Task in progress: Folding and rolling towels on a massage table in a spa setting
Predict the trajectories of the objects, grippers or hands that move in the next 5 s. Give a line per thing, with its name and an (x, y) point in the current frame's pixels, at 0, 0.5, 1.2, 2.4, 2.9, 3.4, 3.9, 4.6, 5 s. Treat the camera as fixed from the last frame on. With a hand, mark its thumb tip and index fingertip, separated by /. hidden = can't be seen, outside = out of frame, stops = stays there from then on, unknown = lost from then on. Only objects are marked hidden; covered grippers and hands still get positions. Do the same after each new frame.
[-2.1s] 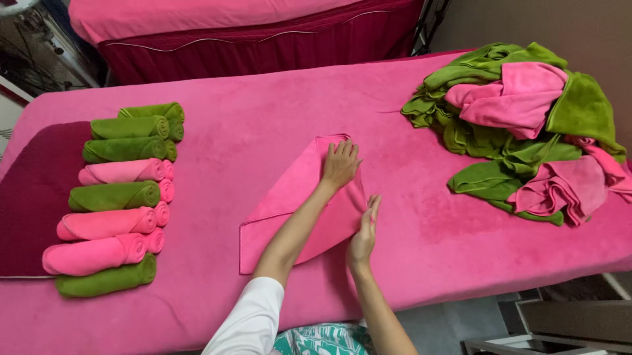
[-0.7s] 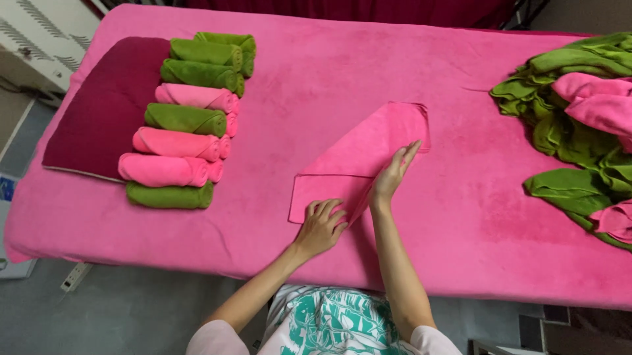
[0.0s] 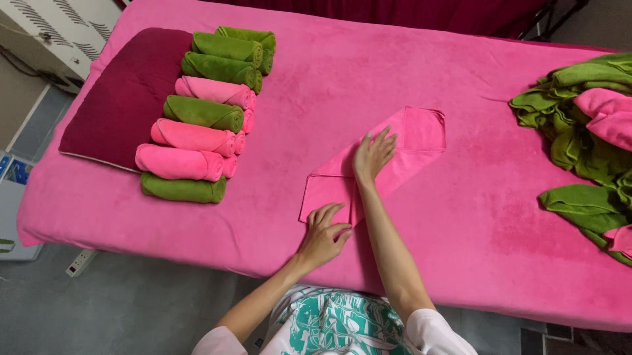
left hand: (351, 232)/(349, 228) (360, 143)/(358, 138) (357, 147)/(359, 145) (358, 142)/(358, 135) (349, 220)/(356, 199) (354, 231)/(361, 206) (365, 147)/(370, 145) (362, 148)/(366, 145) (358, 148)/(362, 146)
right hand: (370, 133)/(390, 126) (376, 132)/(385, 125) (417, 152)/(417, 137) (357, 197)/(357, 170) (360, 197)/(359, 171) (358, 202)/(361, 170) (354, 210)/(361, 172) (420, 154)/(420, 139) (417, 127)/(425, 113)

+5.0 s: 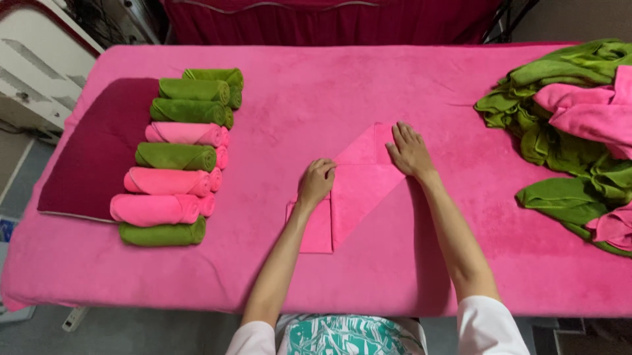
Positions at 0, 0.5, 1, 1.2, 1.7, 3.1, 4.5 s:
pink folded towel: (354, 185) (352, 185) (350, 190) (351, 190) (350, 189) (337, 187) (354, 182)
left hand: (333, 169)/(337, 166) (331, 166)/(335, 161) (339, 264)/(340, 224) (340, 252)/(344, 228) (332, 255)/(337, 243) (367, 114)/(370, 115) (324, 164)/(317, 145)
right hand: (387, 141)/(393, 126) (380, 159)/(373, 145) (378, 221)/(361, 196) (373, 216)/(361, 191) (382, 199)/(372, 188) (356, 184)/(353, 186) (356, 145)/(361, 132)

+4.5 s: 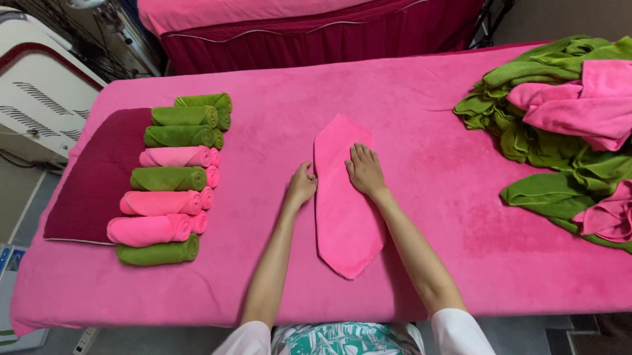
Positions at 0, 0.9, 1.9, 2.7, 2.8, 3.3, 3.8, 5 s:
left hand: (318, 180)/(311, 162) (326, 151)/(307, 137) (333, 140)/(336, 126) (330, 149)/(327, 133) (330, 151)/(326, 132) (333, 146)/(334, 133) (337, 137)/(336, 122) (347, 153)/(345, 138)
right hand: (346, 159)/(352, 147) (365, 134)/(375, 125) (370, 128)/(371, 123) (338, 132)/(340, 120) (336, 131)/(339, 117) (342, 130)/(339, 121) (343, 128)/(342, 113) (352, 152)/(353, 140)

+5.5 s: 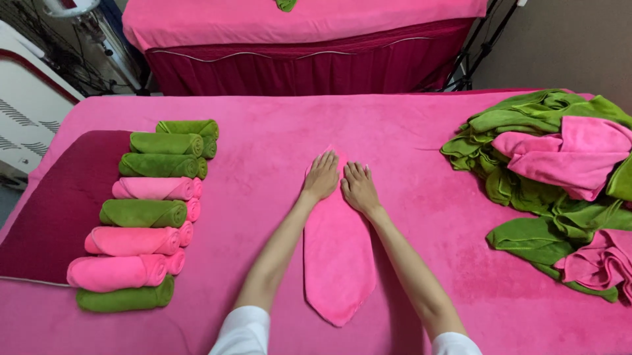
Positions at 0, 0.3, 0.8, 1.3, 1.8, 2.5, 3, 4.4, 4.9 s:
left hand: (339, 171)/(338, 155) (329, 228)/(332, 210) (321, 303)/(325, 276) (329, 330)/(337, 294) (336, 323)/(339, 304) (332, 304)/(332, 298) (331, 296)/(331, 285) (331, 294)/(335, 296) (335, 294)/(334, 291)
right hand: (342, 178)/(343, 165) (344, 224)/(341, 207) (360, 297)/(354, 274) (353, 317)/(344, 295) (352, 318)/(351, 313) (348, 298)/(350, 294) (350, 296)/(350, 287) (353, 299)/(345, 297) (352, 296)/(346, 293)

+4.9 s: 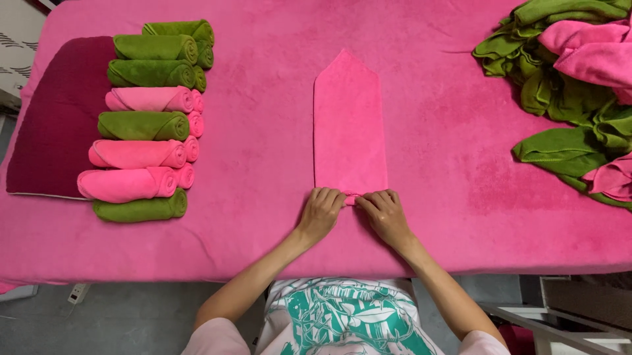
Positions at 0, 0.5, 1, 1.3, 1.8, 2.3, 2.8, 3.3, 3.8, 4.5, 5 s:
pink folded towel: (350, 134) (350, 132) (349, 129) (349, 128) (348, 127) (349, 125) (349, 123) (349, 123) (349, 120) stops
left hand: (345, 201)/(344, 197) (341, 195)/(343, 195) (345, 195)/(345, 190) (343, 191)/(345, 187) (342, 181)/(340, 179) (338, 187)/(341, 179) (341, 172)/(340, 175) (335, 173)/(342, 167) (344, 178)/(343, 167) (339, 157)/(340, 164) (347, 173)/(349, 160)
right hand: (362, 202)/(356, 199) (365, 195)/(359, 196) (360, 199)/(354, 190) (365, 191)/(355, 187) (367, 182)/(357, 183) (363, 183)/(357, 179) (362, 174)/(358, 174) (359, 169)/(357, 167) (365, 174)/(357, 166) (368, 163)/(361, 166) (366, 162)/(360, 157)

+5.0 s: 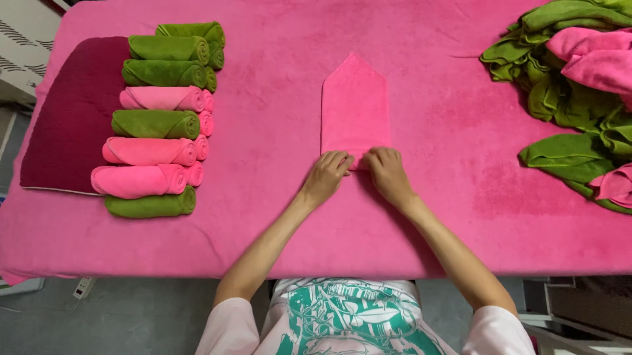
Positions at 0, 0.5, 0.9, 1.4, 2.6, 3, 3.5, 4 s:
pink folded towel: (355, 118) (353, 114) (350, 109) (349, 110) (346, 104) (348, 100) stops
left hand: (351, 172)/(353, 160) (344, 148)/(348, 151) (345, 142)/(346, 140) (339, 145)/(344, 137) (346, 130)/(345, 122) (320, 105)/(328, 105) (337, 126)/(333, 108) (337, 125)/(336, 102)
right hand: (370, 162)/(364, 156) (364, 154)/(358, 149) (360, 141)/(361, 145) (359, 149)/(355, 137) (349, 127)/(352, 122) (353, 111)/(360, 120) (355, 105)/(362, 116) (349, 104)/(353, 109)

